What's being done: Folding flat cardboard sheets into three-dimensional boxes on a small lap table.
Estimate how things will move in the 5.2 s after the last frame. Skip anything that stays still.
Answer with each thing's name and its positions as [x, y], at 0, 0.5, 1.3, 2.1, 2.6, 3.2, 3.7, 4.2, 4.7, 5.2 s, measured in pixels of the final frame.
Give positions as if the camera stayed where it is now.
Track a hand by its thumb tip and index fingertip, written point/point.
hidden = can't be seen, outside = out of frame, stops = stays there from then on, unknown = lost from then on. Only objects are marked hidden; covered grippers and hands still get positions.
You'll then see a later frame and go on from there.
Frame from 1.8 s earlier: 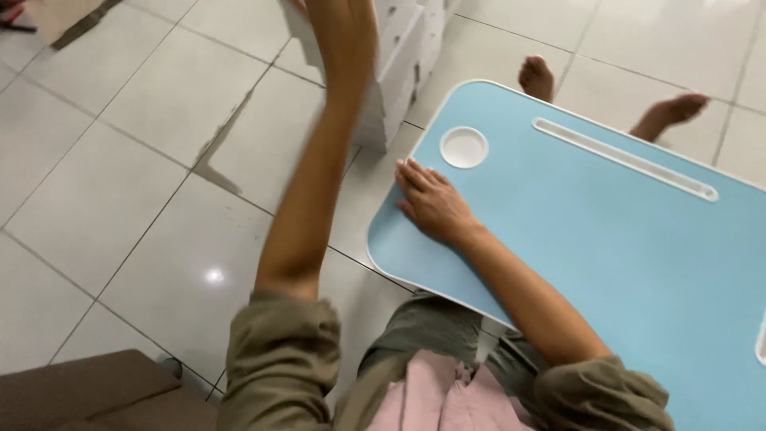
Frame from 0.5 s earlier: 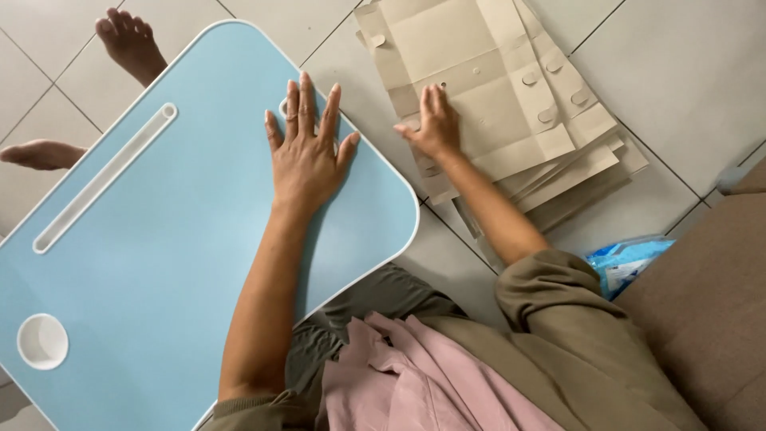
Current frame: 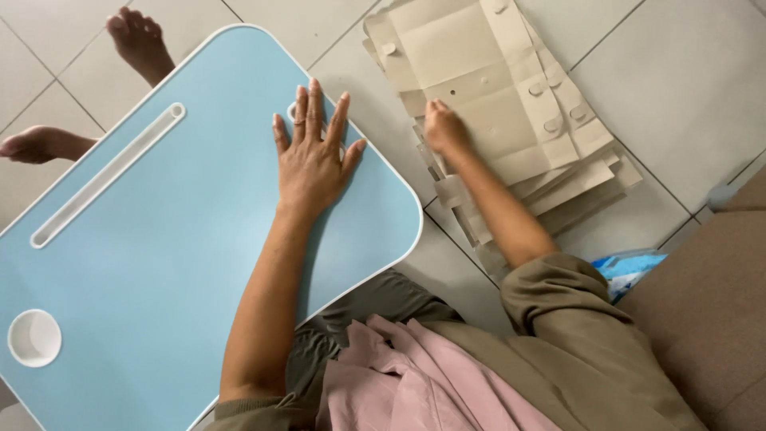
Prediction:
brown and white cardboard box blank: [476, 91] [378, 92] [178, 232] [186, 240] [190, 232] [189, 232] [198, 262] [151, 232] [171, 202] [176, 196]
left hand: [364, 139]/[343, 95] [260, 127]/[246, 81] [166, 304]/[101, 286] [232, 336]/[197, 327] [302, 328]/[246, 312] [297, 327]/[236, 313] [231, 386]/[218, 373] [90, 290]/[26, 301] [214, 234]/[185, 203] [207, 239]/[180, 207]
right hand: [433, 113]/[432, 106] [354, 71]/[352, 77] [335, 304]/[282, 265] [309, 251]/[288, 230] [320, 335]/[291, 273] [324, 318]/[295, 255] [353, 256]/[337, 252] [194, 146]/[183, 107] [196, 182]/[166, 168] [114, 146]/[100, 112]

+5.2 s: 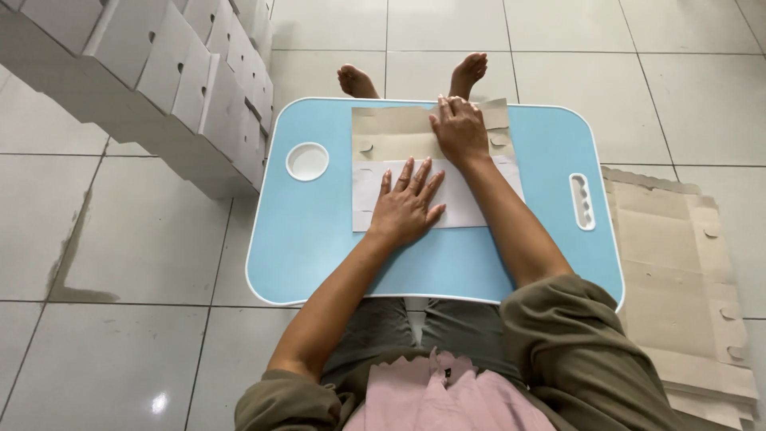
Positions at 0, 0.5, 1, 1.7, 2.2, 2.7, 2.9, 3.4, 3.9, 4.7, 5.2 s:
brown and white cardboard box blank: [434, 168] [438, 180] [444, 182] [436, 179] [438, 180] [438, 181] [444, 181] [446, 183] [450, 186] [453, 211] [447, 205]
left hand: [443, 205]/[441, 175] [436, 198]/[432, 172] [426, 173]/[414, 146] [469, 179]/[468, 149] [398, 158]/[378, 130] [397, 157]/[379, 130] [403, 159]/[391, 132] [419, 168]/[417, 165] [438, 206]/[439, 156] [415, 287]/[425, 280] [403, 285]/[396, 253]
right hand: [430, 116]/[440, 97] [442, 157]/[448, 158] [418, 167]/[427, 148] [479, 157]/[491, 135] [466, 162]/[473, 139] [459, 164]/[472, 139] [482, 159]/[497, 136] [479, 156]/[490, 155] [471, 164]/[494, 165] [501, 291]/[497, 280] [478, 286]/[476, 259]

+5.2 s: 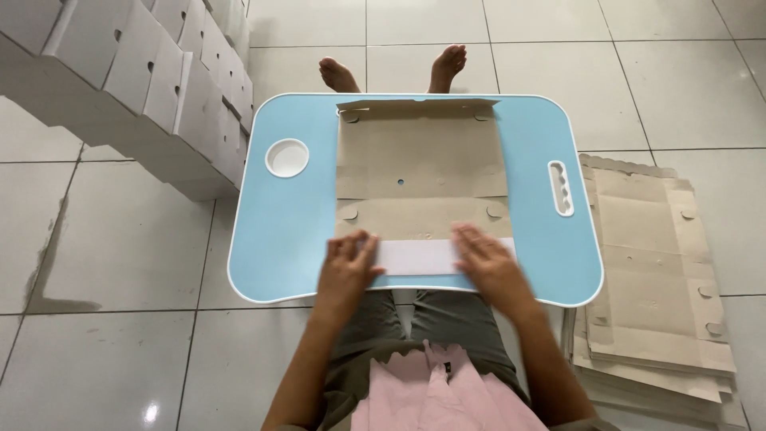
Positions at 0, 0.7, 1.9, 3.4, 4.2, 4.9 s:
left hand: [384, 268]/[376, 237] [353, 282]/[357, 278] [442, 310]/[457, 264] [335, 232]/[323, 203] [451, 203]/[452, 168] [454, 206]/[458, 173]
right hand: [456, 264]/[453, 238] [518, 275]/[519, 279] [469, 259]/[471, 255] [446, 197]/[452, 169] [455, 192]/[452, 170] [475, 109]/[469, 95]

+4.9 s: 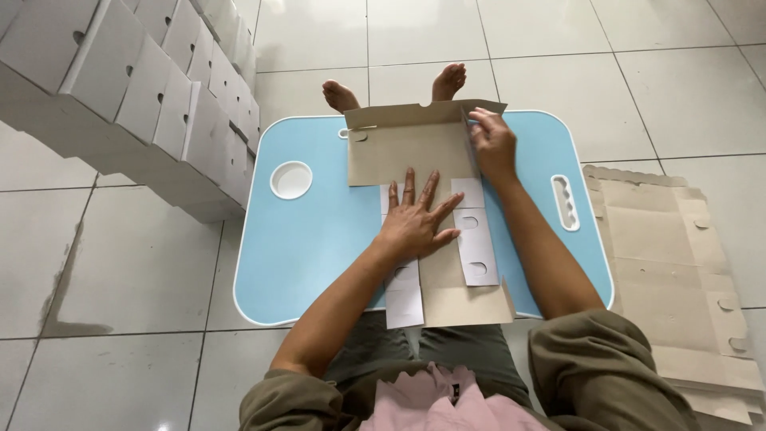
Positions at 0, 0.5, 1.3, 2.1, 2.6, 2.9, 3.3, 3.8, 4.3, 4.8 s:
brown and white cardboard box blank: [432, 204] [431, 206] [431, 203] [428, 204] [436, 204] [434, 215] [431, 219] [434, 224] [436, 225] [439, 227]
left hand: [459, 229]/[462, 195] [379, 156]/[368, 130] [380, 146]/[385, 143] [403, 146]/[388, 123] [367, 191]/[358, 160] [407, 317]/[392, 260] [438, 329]/[414, 274] [423, 340]/[415, 303] [408, 343]/[402, 324] [392, 325]/[395, 305]
right hand: [478, 127]/[471, 114] [449, 141]/[446, 121] [446, 135]/[461, 106] [433, 137]/[441, 117] [501, 178]/[491, 156] [492, 319]/[488, 264] [454, 328]/[471, 277] [467, 334]/[483, 298] [474, 334]/[488, 312] [481, 323]/[483, 307]

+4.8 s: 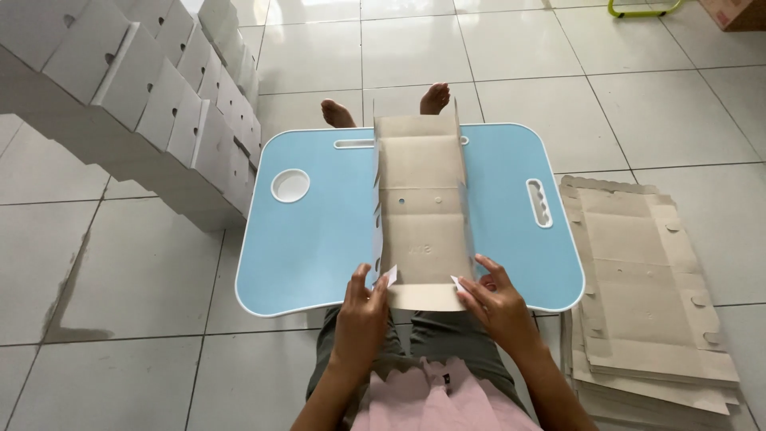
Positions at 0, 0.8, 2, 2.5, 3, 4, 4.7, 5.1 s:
brown and white cardboard box blank: [421, 208] [412, 210] [394, 204] [395, 201] [398, 200] [397, 202] [401, 204] [405, 204]
left hand: [379, 295]/[382, 275] [380, 275]/[383, 258] [431, 287]/[430, 266] [432, 291]/[434, 268] [432, 288]/[433, 269] [439, 291]/[440, 270] [362, 256]/[364, 235] [373, 269]/[377, 254]
right hand: [461, 293]/[463, 278] [462, 262]/[467, 273] [449, 281]/[445, 271] [446, 280]/[439, 268] [448, 279]/[441, 264] [448, 275]/[451, 253] [467, 264]/[460, 251] [446, 269]/[442, 258]

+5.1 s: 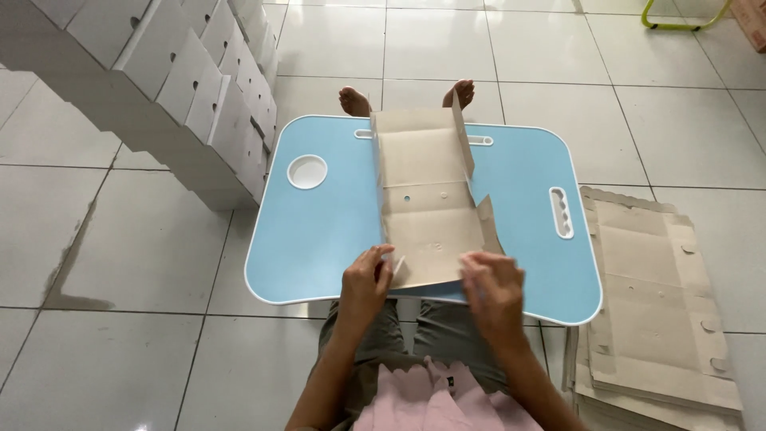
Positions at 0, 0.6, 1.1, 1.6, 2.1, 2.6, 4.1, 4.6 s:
brown and white cardboard box blank: [429, 199] [444, 195] [449, 193] [448, 194] [446, 196] [437, 185] [412, 150] [412, 153]
left hand: [389, 262]/[394, 247] [410, 272]/[409, 255] [417, 273]/[413, 255] [418, 275]/[410, 255] [411, 263]/[396, 241] [404, 198]/[395, 175] [451, 169]/[452, 160] [449, 171]/[452, 160]
right hand: [463, 269]/[461, 258] [424, 290]/[429, 253] [430, 285]/[436, 255] [422, 285]/[422, 267] [410, 283]/[406, 270] [517, 220]/[514, 220] [463, 158]/[467, 168] [460, 163]/[463, 173]

